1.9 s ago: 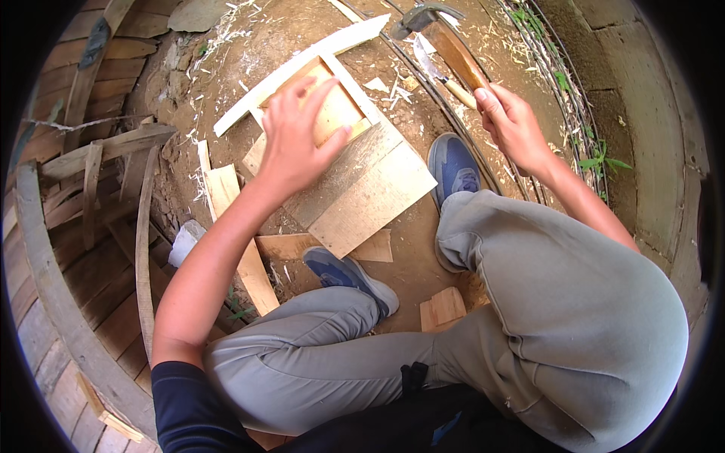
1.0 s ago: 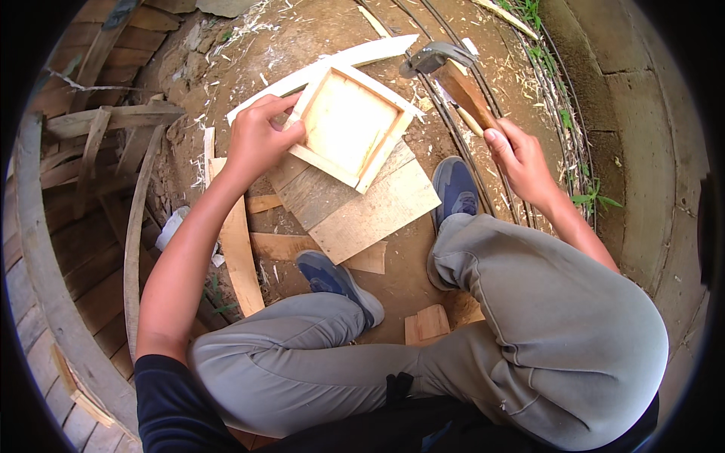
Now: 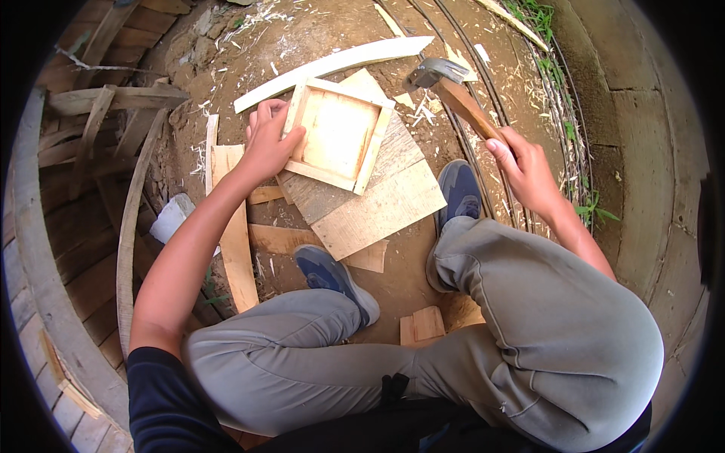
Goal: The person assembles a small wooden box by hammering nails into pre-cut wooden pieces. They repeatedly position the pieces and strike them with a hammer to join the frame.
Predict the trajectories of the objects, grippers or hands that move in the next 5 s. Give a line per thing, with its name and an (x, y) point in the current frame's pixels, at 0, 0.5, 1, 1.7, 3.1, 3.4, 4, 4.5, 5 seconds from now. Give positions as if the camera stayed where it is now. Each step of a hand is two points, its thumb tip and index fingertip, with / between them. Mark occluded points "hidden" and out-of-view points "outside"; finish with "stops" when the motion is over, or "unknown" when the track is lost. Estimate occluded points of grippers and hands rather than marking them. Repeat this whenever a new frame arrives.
claw hammer with wooden handle: (459, 99) (470, 89) (471, 88) outside (423, 391) (414, 406) (415, 402) hidden (615, 36)
small square wooden box: (338, 134) (286, 98) (244, 87) hidden (68, 339) (68, 339) (68, 339) hidden hidden
small square wooden box: hidden hidden hidden hidden (25, 246) (23, 247) hidden hidden (331, 115)
left hand: (299, 130)/(294, 102) (255, 102)/(249, 96) (221, 109)/(216, 110) unknown
right hand: (488, 142)/(495, 149) (498, 137)/(502, 145) (496, 130)/(499, 145) (607, 42)/(603, 79) (528, 421)/(588, 360) (528, 430)/(586, 370) (533, 425)/(589, 365) unknown

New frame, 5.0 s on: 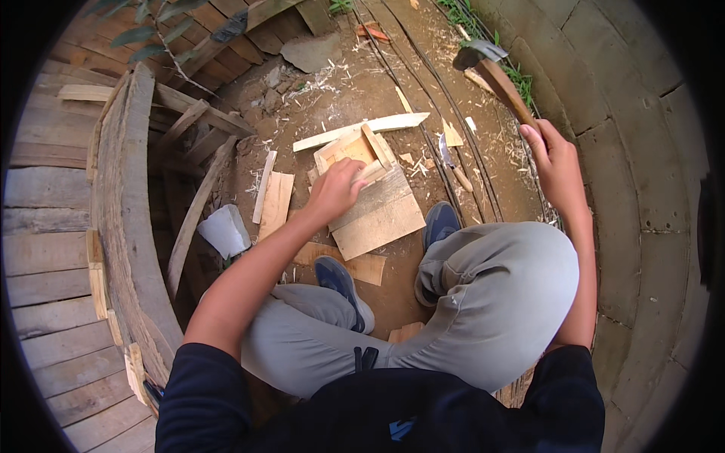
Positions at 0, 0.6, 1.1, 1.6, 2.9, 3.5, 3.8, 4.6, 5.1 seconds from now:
claw hammer with wooden handle: (501, 85) (440, 159) (438, 161) (432, 159) (406, 124) (415, 140) (410, 144) (407, 144) (401, 152)
small square wooden box: (355, 159) (357, 179) (370, 186) (372, 188) (375, 177) (374, 172) (373, 170) (377, 169) (378, 169)
left hand: (363, 183)/(360, 169) (375, 211)/(375, 199) (344, 197)/(338, 183) (347, 183)/(335, 180) (360, 183)/(335, 152) (354, 162)/(341, 142) (362, 171)/(344, 145) stops
right hand: (523, 127)/(529, 136) (457, 184)/(462, 187) (457, 187)/(462, 186) (455, 181)/(463, 179) (429, 146)/(435, 133) (439, 158)/(447, 150) (436, 158)/(443, 149) (432, 151)/(442, 147) (427, 162)/(439, 157)

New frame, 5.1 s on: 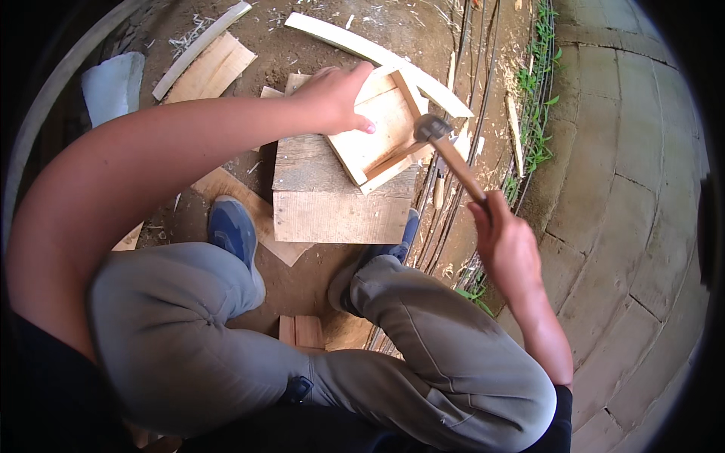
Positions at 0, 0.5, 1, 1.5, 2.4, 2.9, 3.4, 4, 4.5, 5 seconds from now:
claw hammer with wooden handle: (451, 156) (484, 113) (501, 141) (470, 150) (438, 163) (457, 160) (499, 164) (448, 160) (460, 160) (467, 158)
right hand: (478, 204)/(492, 210) (502, 188)/(515, 192) (489, 200)/(499, 204) (485, 207)/(496, 210) (456, 210)/(469, 213) (467, 208)/(477, 211) (468, 207)/(477, 209) (458, 204)/(470, 208) (462, 202)/(472, 207) (450, 202)/(463, 206)

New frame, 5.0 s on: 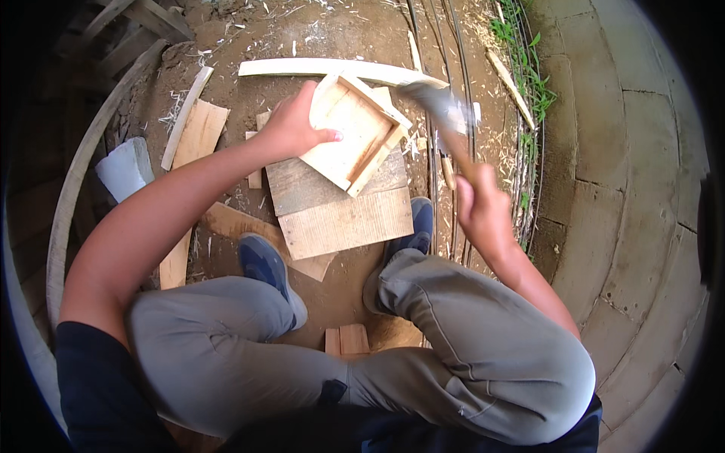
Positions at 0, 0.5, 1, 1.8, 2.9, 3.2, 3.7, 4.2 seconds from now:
claw hammer with wooden handle: (451, 130) (498, 93) (506, 111) (466, 115) (456, 98) (462, 96) (466, 95) (470, 106)
small square wooden box: (353, 133) (348, 132) (346, 137) (338, 132) (263, 109) (258, 96) (264, 106) (308, 119)
left hand: (338, 134)/(320, 96) (345, 119)/(338, 56) (381, 116)/(392, 107) (298, 127)/(284, 98) (279, 100)/(295, 104) (275, 65)/(294, 96) (285, 85)/(299, 96) (287, 78)/(298, 61)
right hand: (449, 181)/(464, 181) (494, 135)/(483, 153) (497, 142)/(487, 156) (454, 158)/(456, 162) (431, 147)/(444, 147) (438, 143)/(450, 146) (442, 143)/(454, 148) (448, 149)/(453, 148)

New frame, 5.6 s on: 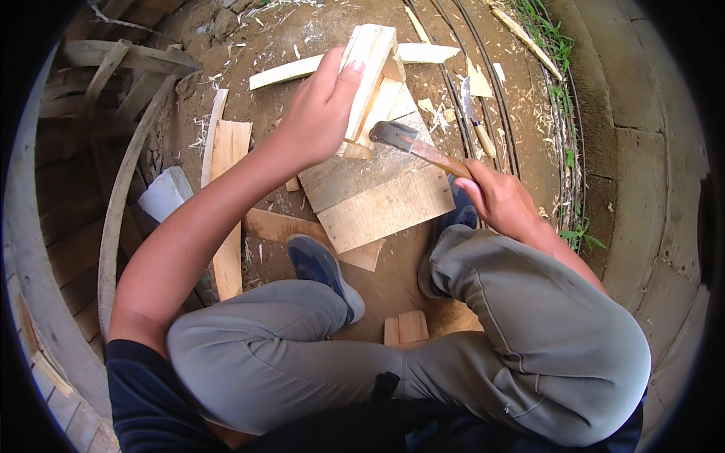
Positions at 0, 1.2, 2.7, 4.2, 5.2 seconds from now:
claw hammer with wooden handle: (426, 151) (422, 163) (419, 160) (482, 108) (486, 109)
small square wooden box: (368, 91) (399, 107) (402, 114) (389, 100) (385, 105)
left hand: (358, 62)/(358, 58) (401, 90)/(397, 63) (401, 91)/(399, 65) (344, 67)/(352, 67) (333, 84)/(336, 91)
right hand: (461, 185)/(473, 178) (456, 187)/(467, 181) (451, 191)/(464, 185) (446, 148)/(458, 128) (451, 155)/(462, 124)

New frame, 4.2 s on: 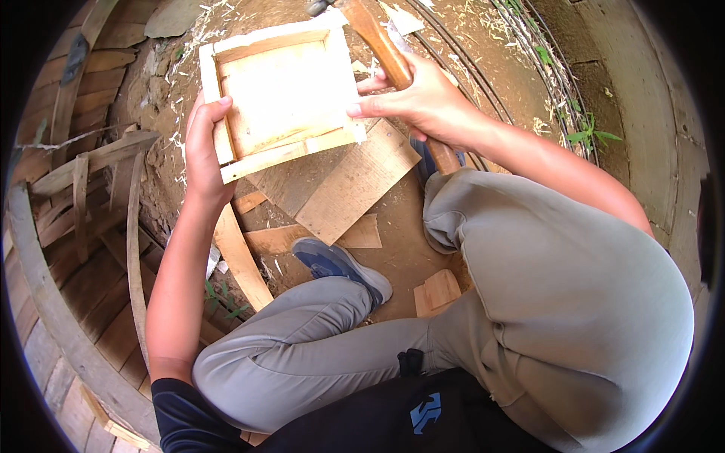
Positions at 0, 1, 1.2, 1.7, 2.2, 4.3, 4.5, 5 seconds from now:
claw hammer with wooden handle: (379, 48) (387, 47) (384, 44) (404, 35) (376, 113) (355, 126) (358, 132) (359, 122)
small square wooden box: (281, 96) (291, 98) (293, 97) (284, 123) (267, 103) (287, 102) stops
left hand: (224, 95)/(242, 85) (240, 105)/(255, 106) (253, 109)/(261, 106) (244, 126)/(249, 116) (254, 89)/(237, 80) (265, 83)/(267, 60) stops
right hand: (356, 110)/(373, 80) (365, 113)/(378, 73) (368, 113)/(380, 74) (396, 94)/(413, 78) (421, 128)/(431, 123) (398, 142)/(413, 129) (398, 146)/(412, 132) (402, 139)/(418, 127)

